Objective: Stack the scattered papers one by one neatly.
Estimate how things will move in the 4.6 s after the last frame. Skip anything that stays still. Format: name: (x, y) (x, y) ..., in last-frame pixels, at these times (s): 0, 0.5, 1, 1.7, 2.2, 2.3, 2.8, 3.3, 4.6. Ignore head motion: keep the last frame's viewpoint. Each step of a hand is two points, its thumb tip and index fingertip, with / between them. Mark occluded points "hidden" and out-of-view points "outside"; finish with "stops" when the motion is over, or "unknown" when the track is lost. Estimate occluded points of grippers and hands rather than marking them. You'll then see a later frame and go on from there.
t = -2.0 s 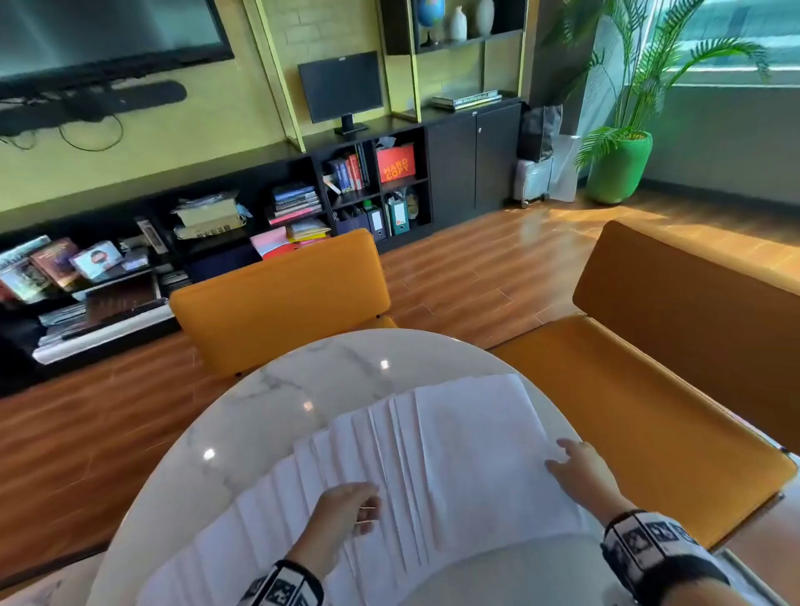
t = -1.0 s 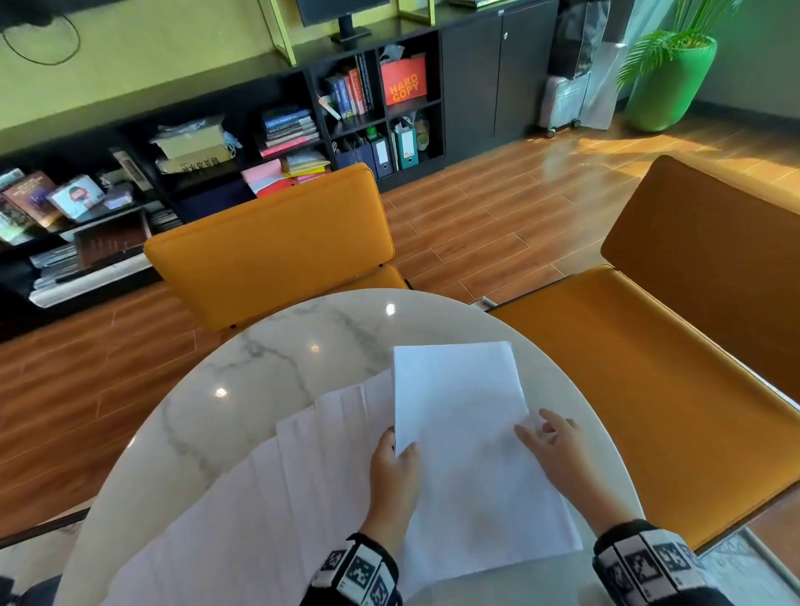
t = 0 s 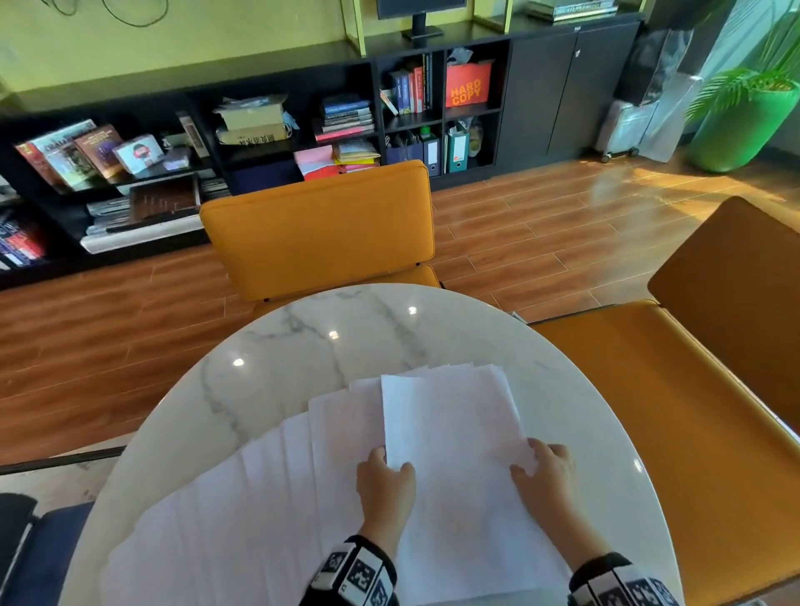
stack of white paper sheets: (460, 481) (462, 489) (449, 488) (430, 496) (419, 504) (416, 509) (396, 506) (395, 517) (372, 548)
left hand: (409, 468)/(404, 459) (396, 481)/(399, 446) (348, 485)/(344, 478) (359, 481)/(360, 446) (346, 493)/(337, 466) (333, 502)/(320, 475) (311, 503)/(308, 494) (320, 515)/(317, 482) (292, 558)/(285, 554)
right hand: (515, 470)/(528, 446) (512, 463)/(518, 464) (507, 454)/(512, 439) (475, 464)/(490, 441) (468, 471)/(470, 459) (467, 473)/(470, 457) (446, 474)/(460, 446) (446, 486)/(449, 456) (427, 509)/(429, 484)

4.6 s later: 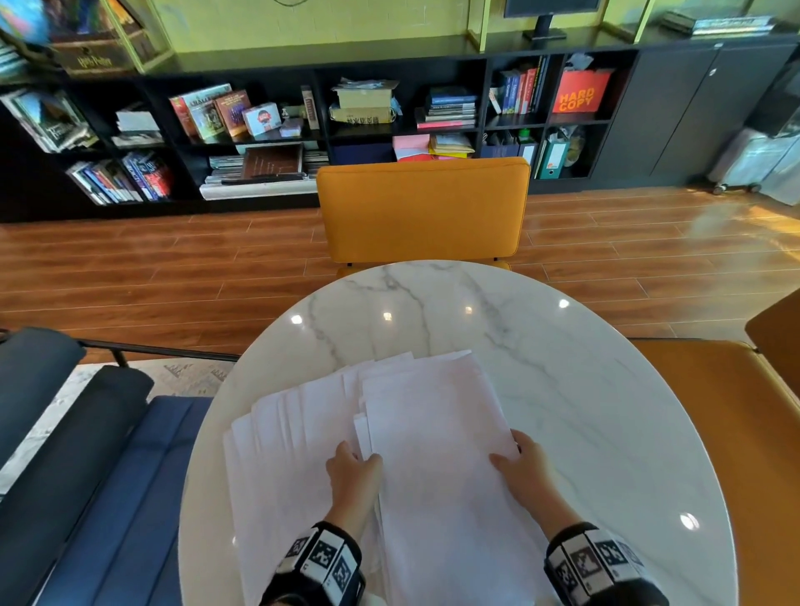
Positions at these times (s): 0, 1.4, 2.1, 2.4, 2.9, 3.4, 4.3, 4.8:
stack of white paper sheets: (441, 475) (417, 472) (410, 482) (399, 482) (393, 475) (393, 484) (372, 492) (365, 479)
left hand: (377, 461)/(368, 459) (357, 444)/(357, 436) (310, 457)/(297, 443) (322, 454)/(320, 444) (336, 455)/(336, 425) (320, 459)/(329, 445) (318, 457)/(304, 444) (307, 444)/(305, 421)
right hand: (495, 458)/(497, 439) (475, 457)/(480, 429) (463, 455)/(473, 424) (454, 457)/(464, 425) (436, 458)/(448, 443) (444, 461)/(447, 448) (422, 462)/(439, 433) (423, 458)/(432, 432)

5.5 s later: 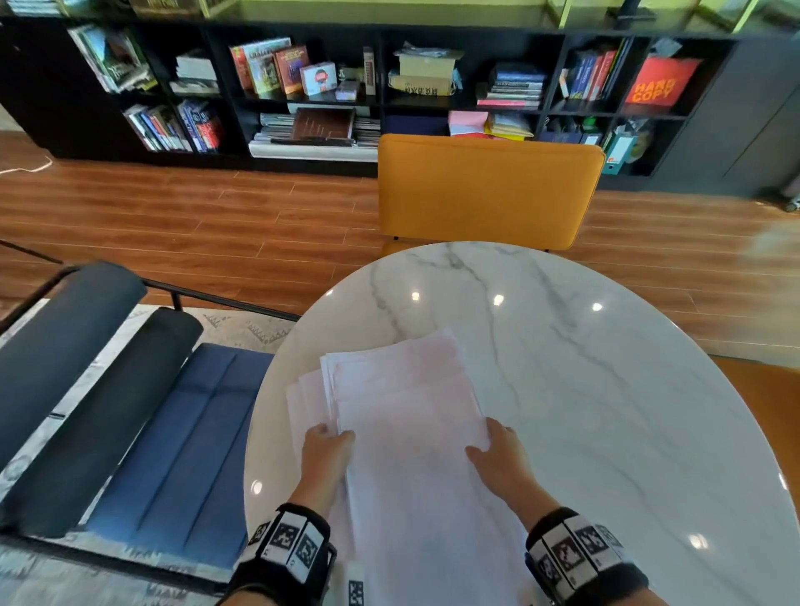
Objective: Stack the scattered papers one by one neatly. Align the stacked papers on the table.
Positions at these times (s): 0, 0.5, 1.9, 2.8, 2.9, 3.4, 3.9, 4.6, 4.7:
stack of white paper sheets: (412, 469) (416, 461) (387, 490) (413, 494) (421, 499) (501, 434) (577, 360) (560, 397) (566, 395)
left hand: (357, 434)/(347, 430) (361, 437)/(364, 407) (328, 461)/(298, 453) (357, 458)/(350, 433) (365, 457)/(362, 429) (434, 389)/(435, 354) (494, 362)/(492, 348) (487, 358)/(472, 335) (483, 351)/(470, 325)
right hand: (470, 446)/(479, 425) (463, 443)/(482, 417) (446, 452)/(452, 431) (476, 497)/(479, 464) (481, 508)/(478, 492) (561, 433)/(559, 409) (639, 390)/(643, 376) (623, 387)/(630, 378) (634, 379)/(642, 374)

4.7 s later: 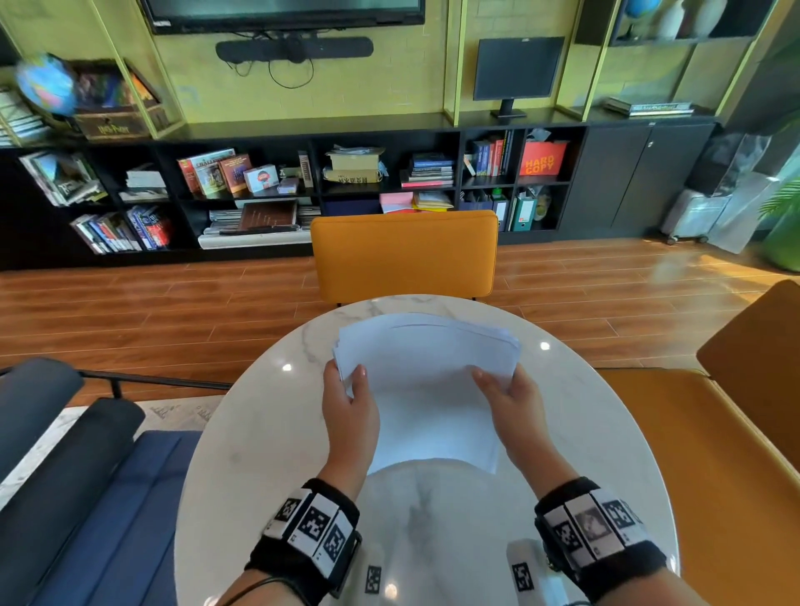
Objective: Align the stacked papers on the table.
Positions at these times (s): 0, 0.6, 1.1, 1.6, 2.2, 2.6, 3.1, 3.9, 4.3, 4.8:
stack of white paper sheets: (426, 390) (436, 405) (438, 406) (441, 407) (436, 398) (434, 394) (432, 358) (432, 401) (434, 421) (423, 388)
left hand: (359, 365)/(352, 348) (374, 364)/(362, 346) (379, 378)/(378, 359) (376, 389)/(374, 372) (426, 345)/(429, 336) (359, 353)/(296, 321) (355, 346)/(328, 333) (354, 388)/(338, 378) (358, 407)/(340, 393) (383, 337)/(386, 311)
right hand: (474, 369)/(474, 364) (481, 376)/(496, 346) (480, 399)/(484, 385) (480, 415)/(487, 399) (463, 350)/(461, 346) (499, 356)/(495, 344) (500, 349)/(505, 328) (498, 392)/(500, 381) (501, 412)/(502, 397) (484, 368)/(530, 315)

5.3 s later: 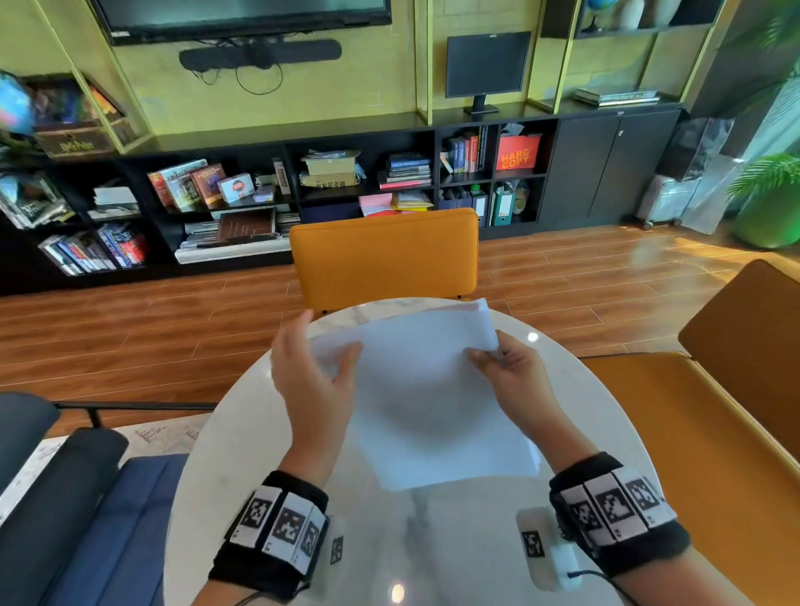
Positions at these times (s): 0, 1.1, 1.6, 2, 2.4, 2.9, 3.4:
left hand: (359, 339)/(315, 311) (358, 398)/(355, 390) (349, 360)/(358, 336) (350, 368)/(333, 345) (350, 394)/(353, 390) (360, 425)/(360, 418) (363, 443)/(362, 436)
right hand: (471, 353)/(460, 343) (465, 410)/(470, 386) (486, 347)/(481, 314) (471, 370)/(468, 358) (471, 394)/(469, 379) (463, 425)/(463, 418) (468, 445)/(466, 429)

